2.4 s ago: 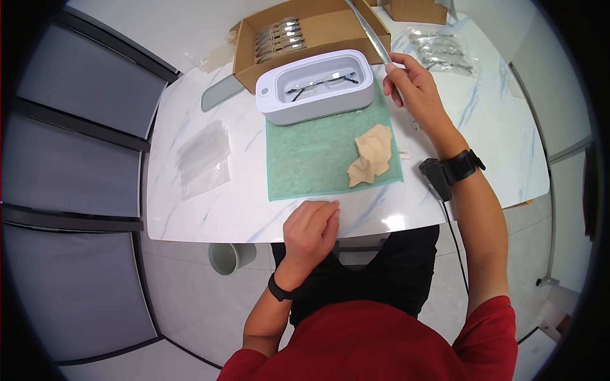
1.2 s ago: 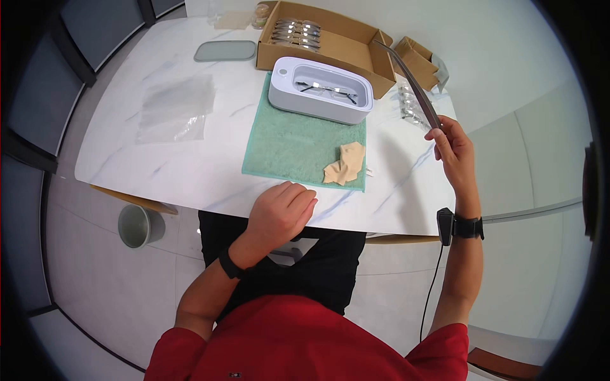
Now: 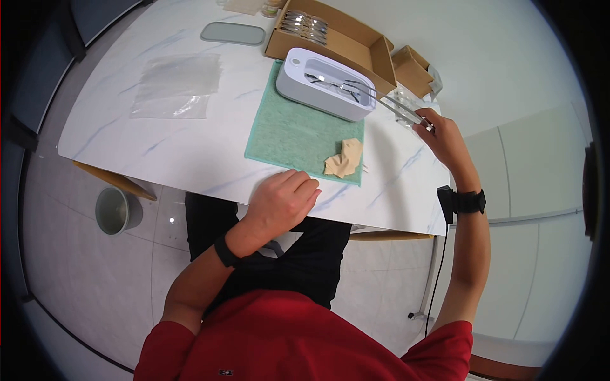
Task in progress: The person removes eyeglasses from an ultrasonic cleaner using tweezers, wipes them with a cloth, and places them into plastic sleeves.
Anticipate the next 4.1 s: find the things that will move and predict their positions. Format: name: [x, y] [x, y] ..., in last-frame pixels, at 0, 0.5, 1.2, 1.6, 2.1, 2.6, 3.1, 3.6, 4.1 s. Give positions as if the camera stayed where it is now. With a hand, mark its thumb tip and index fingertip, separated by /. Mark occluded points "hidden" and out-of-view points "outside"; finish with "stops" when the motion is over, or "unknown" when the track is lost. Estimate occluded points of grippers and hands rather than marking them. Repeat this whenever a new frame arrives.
long metal tweezers: [395, 105] [392, 102] [391, 100] [391, 99] [384, 103] [391, 93] [407, 98] [362, 133] [417, 74]
thin-framed eyeglasses: [333, 85] [333, 85] [333, 85] [333, 85] [333, 89] [334, 72] [343, 62] [315, 117] [315, 124]
right hand: [416, 128]/[418, 115] [415, 123]/[417, 112] [417, 121]/[418, 109] [418, 119]/[419, 107] [412, 119]/[412, 109] [419, 115]/[418, 103] [430, 130]/[432, 116] [402, 159]/[403, 147] [439, 114]/[442, 98]

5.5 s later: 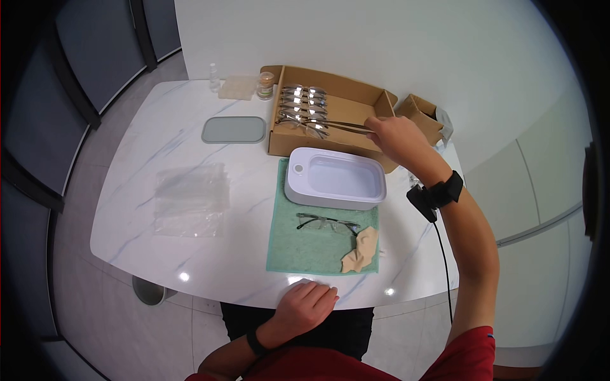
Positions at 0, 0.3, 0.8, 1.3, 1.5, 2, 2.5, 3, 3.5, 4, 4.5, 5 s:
long metal tweezers: [349, 127] [365, 122] [396, 184] [437, 176] [433, 168] [416, 179] [417, 182] [418, 185] [418, 185] [416, 186] [417, 187] hidden
thin-framed eyeglasses: [301, 123] [314, 111] [344, 171] [340, 179] stops
left hand: [332, 299]/[333, 292] [332, 298]/[332, 293] [332, 298]/[333, 292] [331, 302]/[332, 296] [308, 270]/[309, 258] [289, 206]/[302, 173] [285, 199]/[302, 170] [284, 196]/[302, 169] [284, 196]/[301, 170] [316, 236]/[338, 211] [336, 278]/[353, 265] [338, 282]/[356, 262]
right hand: [372, 138]/[375, 131] [399, 140]/[400, 131] [433, 202]/[434, 191] [443, 204]/[443, 190] [435, 196]/[427, 186] [419, 198]/[409, 192] stops

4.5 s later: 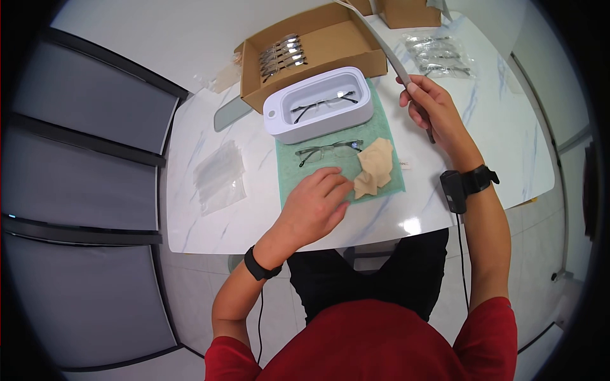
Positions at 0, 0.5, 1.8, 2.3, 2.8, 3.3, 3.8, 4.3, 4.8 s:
left hand: [341, 207]/[352, 187] [349, 211]/[359, 184] [361, 218]/[366, 183] unknown

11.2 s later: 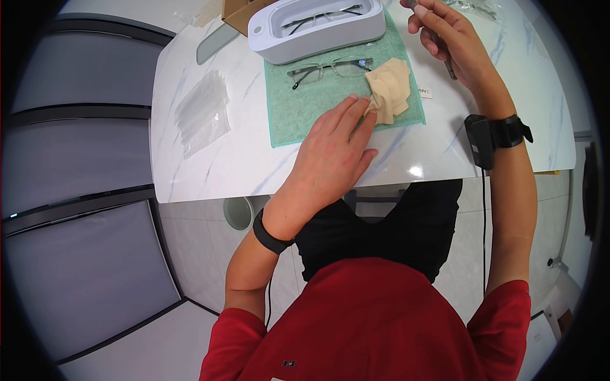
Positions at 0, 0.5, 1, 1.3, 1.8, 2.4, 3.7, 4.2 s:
long metal tweezers: [410, 4] [410, 4] [411, 4] [412, 6] [416, 8] [435, 40] [442, 53] [445, 62]

